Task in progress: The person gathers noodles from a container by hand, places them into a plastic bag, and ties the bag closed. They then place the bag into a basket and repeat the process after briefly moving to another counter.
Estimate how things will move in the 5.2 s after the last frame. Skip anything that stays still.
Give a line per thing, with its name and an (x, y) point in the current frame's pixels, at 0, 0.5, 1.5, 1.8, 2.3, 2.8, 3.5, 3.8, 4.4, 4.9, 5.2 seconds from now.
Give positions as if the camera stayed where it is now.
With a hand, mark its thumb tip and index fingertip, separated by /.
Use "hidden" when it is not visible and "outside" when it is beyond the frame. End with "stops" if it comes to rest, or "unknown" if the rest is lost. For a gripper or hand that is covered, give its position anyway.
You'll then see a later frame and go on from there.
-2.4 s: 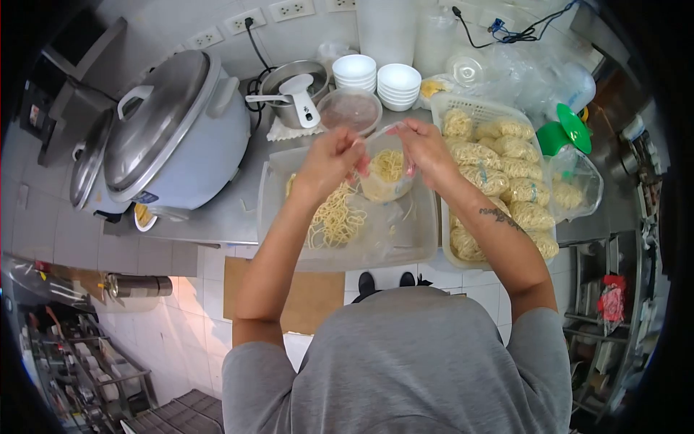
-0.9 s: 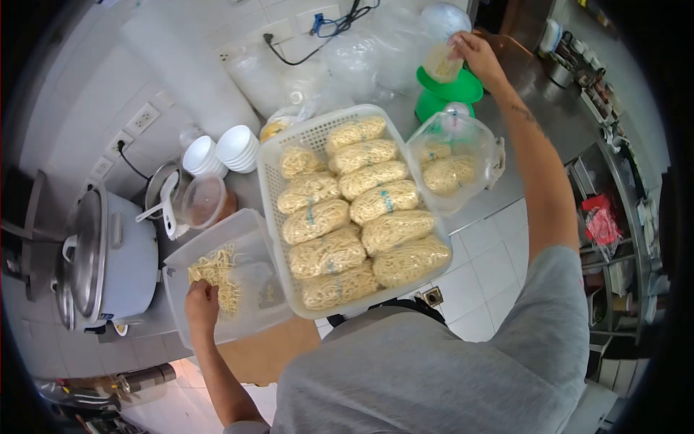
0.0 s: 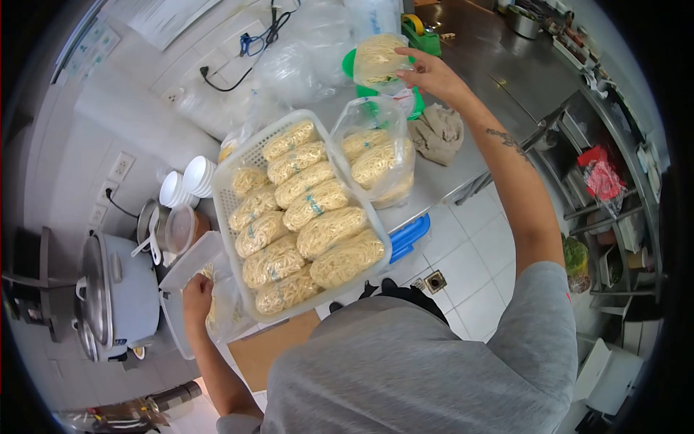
small clear bag full of noodles: (380, 61) (341, 32) (198, 256) (194, 261) (191, 265) (199, 260) (224, 262) (217, 268) (267, 228) (294, 236) (332, 199)
left hand: (209, 283)/(206, 285) (175, 267)/(175, 266) (130, 216)/(140, 209) (12, 264)/(16, 248) (141, 281)/(141, 271) (184, 264)/(175, 257) (204, 246)/(202, 239) (195, 239)/(193, 231) (304, 245)/(260, 208) (301, 230)/(285, 204) (320, 179)/(334, 175)
right hand: (398, 73)/(397, 54) outside (177, 205)/(181, 205) (172, 210)/(177, 210) (169, 212)/(173, 212) (203, 202)/(200, 203) (220, 245)/(218, 224) (217, 231)/(215, 222) (266, 188)/(251, 196) (327, 213)/(320, 135) (344, 183)/(311, 175)

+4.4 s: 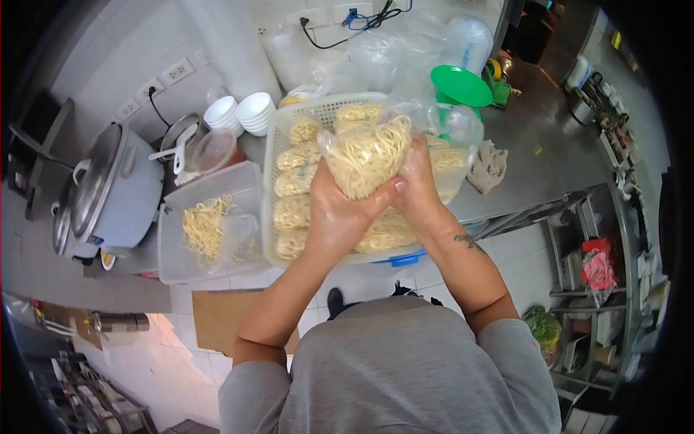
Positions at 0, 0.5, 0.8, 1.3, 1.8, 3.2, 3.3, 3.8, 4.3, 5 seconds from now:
small clear bag full of noodles: (367, 157) (410, 166) (436, 157) (458, 126) (443, 109) (449, 148) (452, 146) hidden hidden hidden
large clear bag of noodle portions: (451, 152) (451, 152) (451, 152) (446, 161) (442, 170) (445, 173) (447, 172) (470, 164) (473, 165) (476, 169)
left hand: (400, 184)/(364, 139) (406, 168)/(390, 146) (448, 133)/(440, 142) (424, 73)/(414, 91) (449, 130)/(438, 96) (441, 153)/(450, 130) (443, 149)/(450, 128) (459, 170)/(457, 163) (460, 176)/(458, 168) (463, 154)/(461, 149)
right hand: (385, 124)/(363, 126) (470, 149)/(468, 103) (453, 148)/(418, 134) (459, 136)/(442, 99) (451, 111)/(445, 96) (472, 166)/(468, 157) (476, 161)/(473, 158) (489, 127)/(490, 126) (494, 155)/(495, 155) (493, 156)/(494, 156)

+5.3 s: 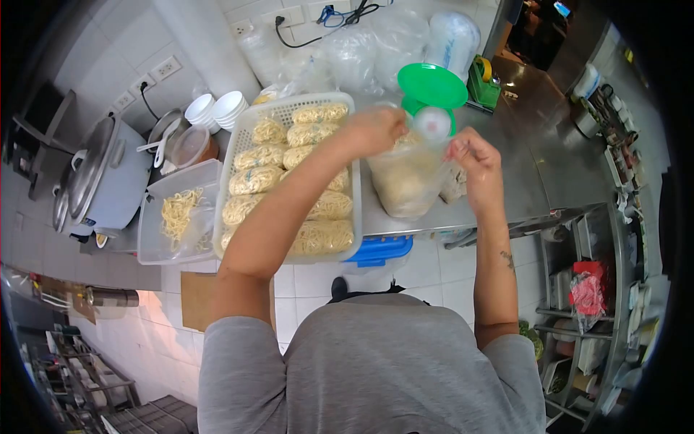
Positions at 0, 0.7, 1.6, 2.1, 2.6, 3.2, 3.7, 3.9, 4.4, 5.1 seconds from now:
large clear bag of noodle portions: (408, 174) (421, 173) (424, 175) (420, 183) (420, 183) (420, 183) (420, 186) (426, 187) (430, 185) (416, 184)
left hand: (406, 132)/(397, 129) (405, 128)/(409, 133) (433, 116)/(437, 116) (423, 157)/(425, 146) (418, 148)/(419, 146) (447, 140)/(445, 140) (435, 172)/(445, 140) (432, 163)/(444, 140) (419, 172)/(423, 169) (420, 185)/(430, 178)
right hand: (453, 142)/(450, 151) (459, 163)/(453, 161) (436, 168)/(429, 158) (426, 148)/(419, 158) (442, 151)/(434, 156) (438, 176)/(433, 156) (443, 170)/(443, 161) (443, 162)/(433, 159) (460, 166)/(460, 164) (437, 176)/(436, 167)

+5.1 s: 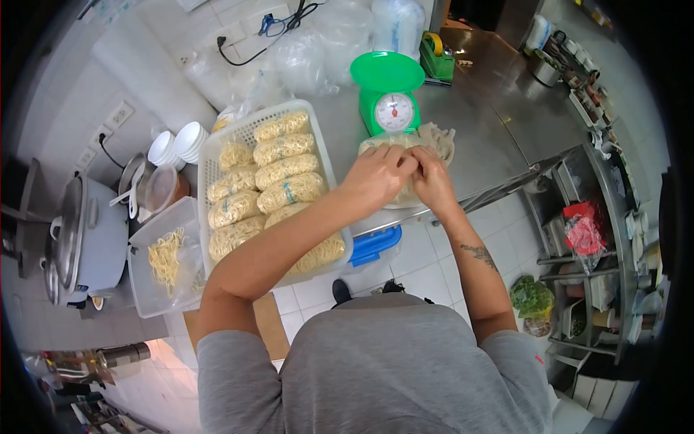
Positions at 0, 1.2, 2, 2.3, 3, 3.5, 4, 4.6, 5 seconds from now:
large clear bag of noodle portions: (395, 177) (395, 175) (394, 171) (366, 181) (353, 175) stops
small clear plastic bag with blue print: (190, 264) (190, 264) (190, 264) (190, 264) (178, 240) (197, 190) (174, 191) (156, 204) (156, 205)
bunch of loose yellow noodles: (166, 258) (166, 258) (166, 258) (166, 258) (166, 258) (175, 258) (199, 254) (142, 252) (142, 249)
left hand: (398, 176)/(406, 166) (404, 165)/(404, 160) (291, 170)/(293, 165) (177, 277)/(174, 264) (142, 248)/(144, 246) (186, 262)/(175, 237) (200, 265)/(202, 250) (144, 250)/(151, 237) (144, 235)/(150, 230)
right hand: (413, 162)/(409, 153) (416, 169)/(418, 164) (426, 168)/(429, 156) (317, 168)/(316, 156) (149, 227)/(163, 227) (185, 183)/(178, 176) (163, 180)/(152, 174) (139, 223)/(138, 216) (138, 235)/(134, 230)

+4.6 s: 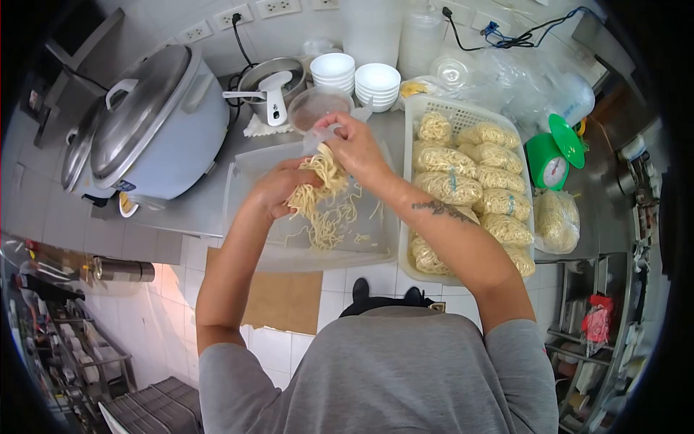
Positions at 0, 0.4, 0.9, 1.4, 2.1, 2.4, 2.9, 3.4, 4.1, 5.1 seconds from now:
small clear plastic bag with blue print: (334, 128) (346, 130) (331, 153) (351, 153) (358, 145) (373, 152) (373, 143) (373, 147) (366, 149) (407, 139)
bunch of loose yellow noodles: (318, 182) (321, 178) (336, 174) (362, 167) (374, 162) (382, 170) (385, 158) (382, 163) (382, 172) (440, 174)
left hand: (317, 180)/(329, 167) (322, 160)/(335, 158) (322, 165)/(323, 132) (315, 140)/(322, 140) (336, 132)/(340, 128) (374, 125)/(376, 118) (375, 203)/(382, 186) (325, 249)/(320, 219) (320, 157)/(325, 148) (428, 73)/(412, 86)
right hand: (321, 140)/(320, 130) (327, 156)/(321, 146) (345, 120)/(336, 119) (353, 121)/(355, 124) (371, 108)/(374, 110) (381, 94)/(377, 106) (408, 90)/(398, 104) (398, 101)/(392, 115) (381, 108)/(375, 121) (451, 79)/(442, 86)

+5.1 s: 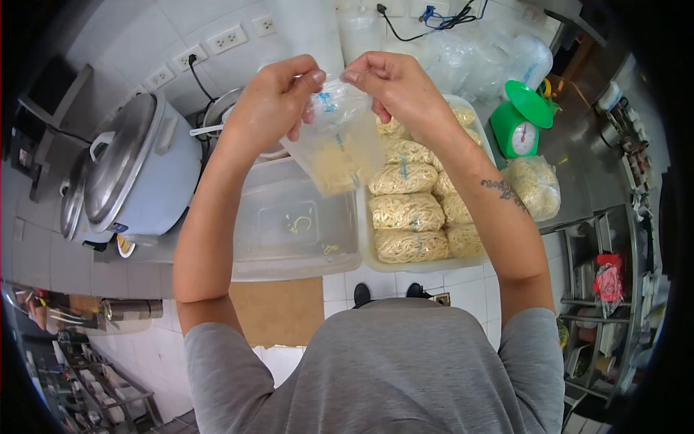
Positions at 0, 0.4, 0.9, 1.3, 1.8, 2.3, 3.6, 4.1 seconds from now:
small clear plastic bag with blue print: (334, 141) (409, 132) (440, 137) (410, 155) (434, 150) (527, 139) (528, 150) (504, 133)
bunch of loose yellow noodles: (339, 166) (411, 155) hidden hidden hidden (536, 131) (528, 154) (501, 137)
left hand: (324, 78)/(317, 93) (397, 98)/(381, 76) (470, 115)/(454, 117) (423, 130)/(446, 112) (434, 134)/(423, 125) (512, 170)/(498, 174) (526, 131)/(523, 122) (512, 113)/(504, 112)
right hand: (351, 75)/(349, 85) (418, 68)/(412, 71) (402, 148)/(397, 140) (396, 163)/(402, 156) (450, 145)/(446, 159) (522, 156)/(525, 151) (535, 129)/(529, 126) (514, 116)/(505, 117)

